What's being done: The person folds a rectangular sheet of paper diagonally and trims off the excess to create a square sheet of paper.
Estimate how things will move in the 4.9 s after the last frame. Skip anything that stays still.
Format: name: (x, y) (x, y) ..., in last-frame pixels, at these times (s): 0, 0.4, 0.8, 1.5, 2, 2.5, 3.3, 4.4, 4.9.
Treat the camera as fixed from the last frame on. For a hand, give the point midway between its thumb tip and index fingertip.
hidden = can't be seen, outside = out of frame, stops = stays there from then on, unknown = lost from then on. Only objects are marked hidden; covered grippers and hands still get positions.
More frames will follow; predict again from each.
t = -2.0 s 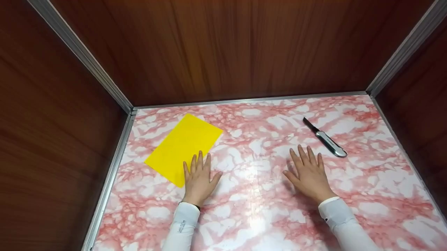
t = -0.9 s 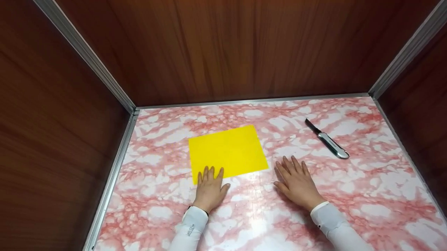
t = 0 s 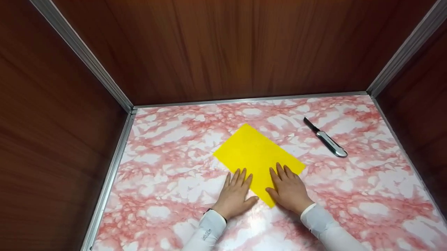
left hand: (257, 183) (263, 186) (259, 186) (260, 186) (259, 185) (259, 183) (248, 173) (247, 172) (253, 166)
right hand: (272, 177) (270, 180) (277, 182) (277, 184) unknown

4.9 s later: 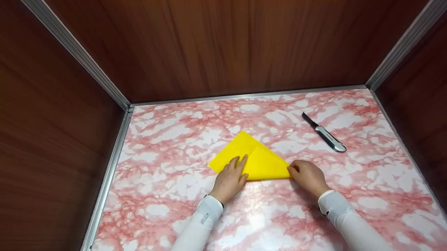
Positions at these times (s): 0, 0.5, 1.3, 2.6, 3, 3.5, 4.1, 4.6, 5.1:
left hand: (251, 163) (258, 169) (261, 167) (263, 167) stops
right hand: (292, 167) (292, 165) (296, 167) (296, 164) (297, 164) (300, 169) (301, 172) stops

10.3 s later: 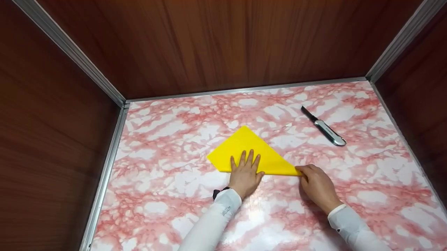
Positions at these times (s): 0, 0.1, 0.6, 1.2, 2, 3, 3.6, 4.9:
right hand: (300, 170) (300, 170) (300, 170) (300, 169) (293, 162) (261, 178) (265, 178) (266, 177)

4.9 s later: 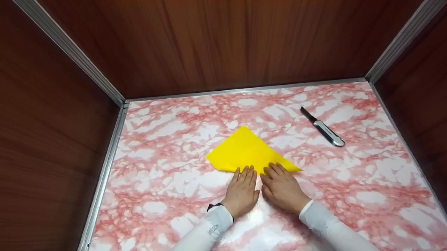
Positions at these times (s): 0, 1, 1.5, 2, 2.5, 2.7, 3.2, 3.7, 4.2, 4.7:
right hand: (265, 178) (265, 178) (261, 178) (257, 178) (256, 178) (256, 178) (263, 180) (264, 180) (265, 179) (274, 178)

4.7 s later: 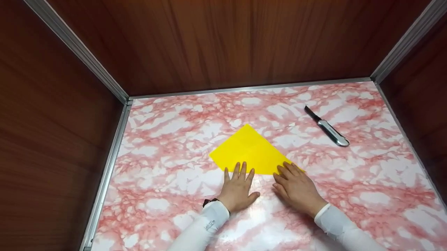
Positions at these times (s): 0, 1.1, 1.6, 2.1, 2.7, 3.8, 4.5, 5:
yellow sheet of paper: (251, 153) (252, 154) (252, 153) (251, 153) (251, 154) (261, 160) (263, 164) (265, 164)
right hand: (277, 177) (309, 179) (310, 179) (310, 180) (308, 179) (291, 155) (284, 156) (286, 148)

